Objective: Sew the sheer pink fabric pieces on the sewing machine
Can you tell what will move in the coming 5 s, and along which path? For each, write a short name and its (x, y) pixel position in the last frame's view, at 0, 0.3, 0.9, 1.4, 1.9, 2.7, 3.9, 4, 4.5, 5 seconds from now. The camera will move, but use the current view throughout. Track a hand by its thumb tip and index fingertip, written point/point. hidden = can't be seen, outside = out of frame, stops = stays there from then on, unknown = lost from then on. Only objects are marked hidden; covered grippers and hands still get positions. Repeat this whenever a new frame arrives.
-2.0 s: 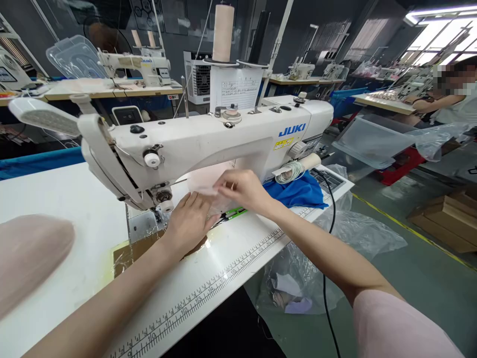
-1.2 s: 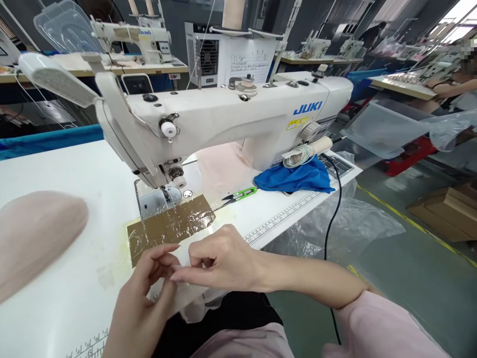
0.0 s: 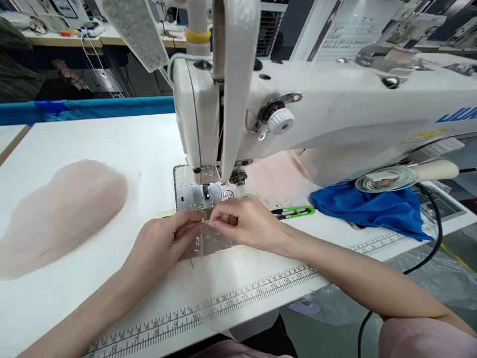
sheer pink fabric piece: (211, 249) (210, 247) (209, 249) (210, 248) (209, 250) (210, 250) (208, 262) (208, 262) (218, 264) (223, 248)
left hand: (200, 224)/(199, 227) (199, 226)/(205, 228) (197, 226)/(207, 223) (196, 227)/(207, 222) (198, 227)/(208, 224) (198, 229)/(206, 229) (198, 233)/(201, 233) (199, 235)/(205, 232) (207, 234)/(209, 236) (202, 231)/(217, 228)
right hand: (214, 219)/(213, 226) (212, 220)/(211, 224) (212, 224)/(208, 223) (212, 225)/(207, 221) (212, 226)/(209, 224) (214, 226)/(209, 226) (216, 235)/(217, 237) (215, 236)/(220, 239) (217, 228)/(219, 233) (218, 209)/(215, 215)

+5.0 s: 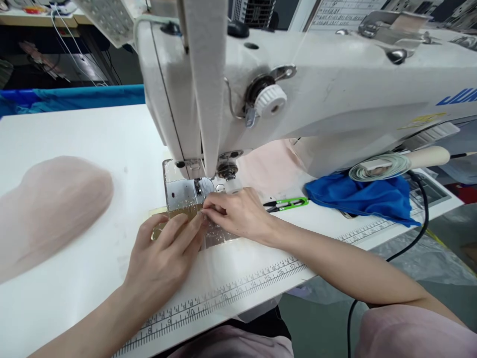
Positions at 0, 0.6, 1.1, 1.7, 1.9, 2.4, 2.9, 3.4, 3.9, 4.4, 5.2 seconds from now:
sheer pink fabric piece: (216, 245) (212, 235) (212, 233) (213, 230) (212, 229) (208, 224) (207, 223) (208, 211) (207, 203) (208, 216) (204, 206)
left hand: (193, 230)/(209, 225) (197, 224)/(210, 213) (196, 222)/(208, 208) (194, 217)/(203, 203) (194, 216)/(204, 202) (193, 214)/(203, 199) (198, 245)/(194, 227) (196, 221)/(199, 209) (201, 205)/(187, 228) (193, 233)/(204, 226) (190, 216)/(205, 206)
right hand: (210, 205)/(208, 211) (223, 206)/(214, 199) (222, 207)/(210, 198) (221, 204)/(211, 198) (221, 204)/(212, 198) (221, 201)/(210, 195) (220, 249)/(224, 237) (224, 217)/(222, 218) (220, 197)/(215, 201) (219, 219)/(217, 225) (216, 200)/(211, 205)

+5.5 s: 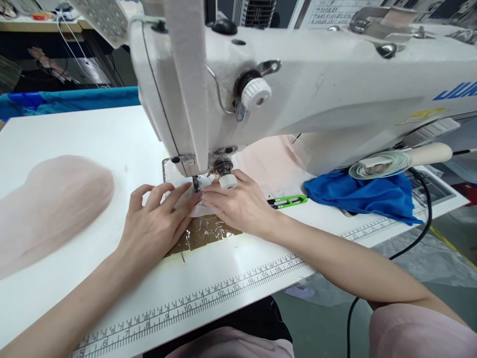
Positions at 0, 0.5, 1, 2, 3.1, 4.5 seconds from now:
sheer pink fabric piece: (200, 201) (199, 197) (199, 201) (200, 196) (197, 195) (196, 212)
left hand: (187, 210)/(198, 196) (192, 200)/(198, 203) (195, 218)/(200, 215) (188, 206)/(199, 196) (186, 208)/(201, 200) (183, 214)/(186, 207)
right hand: (211, 197)/(207, 199) (207, 192)/(206, 194) (214, 206)/(211, 215) (212, 195)/(206, 201) (214, 193)/(206, 201) (219, 199)/(211, 211)

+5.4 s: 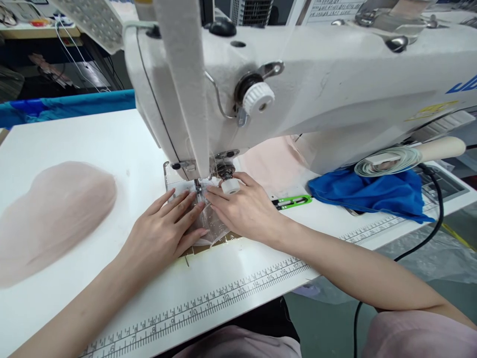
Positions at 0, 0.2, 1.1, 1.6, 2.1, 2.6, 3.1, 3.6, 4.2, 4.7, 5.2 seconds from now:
sheer pink fabric piece: (208, 217) (209, 217) (209, 218) (202, 208) (201, 210) (200, 203) (199, 202) (205, 225) (207, 214) stops
left hand: (206, 230)/(204, 203) (205, 229)/(205, 202) (205, 229)/(205, 201) (189, 225)/(201, 214) (190, 211)/(200, 200) (206, 197)/(195, 203) (202, 199)/(198, 201) (197, 217)/(206, 205) (190, 224)/(208, 209) (194, 220)/(208, 207) (193, 215)/(206, 201)
right hand: (216, 201)/(211, 198) (216, 200)/(211, 197) (216, 201)/(209, 197) (202, 250)/(212, 217) (218, 195)/(201, 196) (209, 188)/(207, 191) (208, 191)/(204, 189) (219, 220)/(220, 228) (216, 222)/(212, 228) (218, 220)/(216, 228) (219, 213)/(213, 220)

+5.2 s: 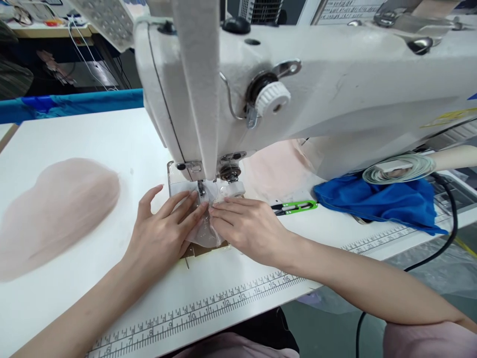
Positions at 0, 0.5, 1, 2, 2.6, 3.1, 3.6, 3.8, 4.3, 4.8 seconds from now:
sheer pink fabric piece: (206, 216) (205, 211) (205, 202) (203, 196) (198, 189) (193, 186) (179, 216) (193, 230) (190, 231) (198, 231)
left hand: (195, 216)/(209, 202) (195, 221)/(209, 210) (192, 222)/(208, 213) (197, 227)/(204, 216) (198, 222)/(200, 203) (195, 213)/(196, 191) (204, 258)/(207, 254) (190, 221)/(178, 210) (177, 214)/(177, 218) (187, 218)/(180, 224)
right hand: (222, 216)/(216, 222) (219, 214)/(212, 216) (219, 211)/(210, 210) (222, 207)/(212, 211) (220, 201)/(210, 200) (221, 202)/(208, 200) (209, 238)/(196, 247) (224, 233)/(219, 256) (214, 227)/(200, 233) (211, 226)/(212, 234)

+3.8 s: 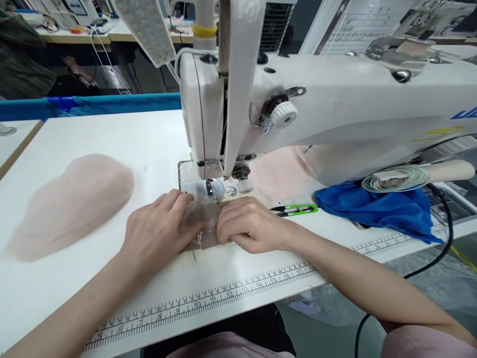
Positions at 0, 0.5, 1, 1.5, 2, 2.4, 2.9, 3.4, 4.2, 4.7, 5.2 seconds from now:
sheer pink fabric piece: (203, 224) (200, 224) (206, 225) (212, 234) (224, 252) (219, 243) (218, 246) (215, 244) (215, 246) (216, 248) (220, 258)
left hand: (200, 216)/(189, 205) (189, 208)/(187, 212) (197, 213)/(190, 218) (210, 216)/(203, 224) (223, 234)/(209, 222) (215, 231)/(208, 227) (206, 221)/(210, 224) (207, 216)/(210, 221) (204, 218)/(204, 225) (203, 221)/(206, 220) (219, 235)/(216, 248)
right hand: (231, 227)/(226, 249) (222, 221)/(209, 227) (219, 221)/(220, 228) (217, 220)/(210, 195) (208, 225)/(228, 232) (216, 219)/(217, 224) (215, 220)/(214, 216) (218, 221)/(215, 219) (218, 225)/(215, 221) (218, 223)/(216, 225) (220, 236)/(223, 239)

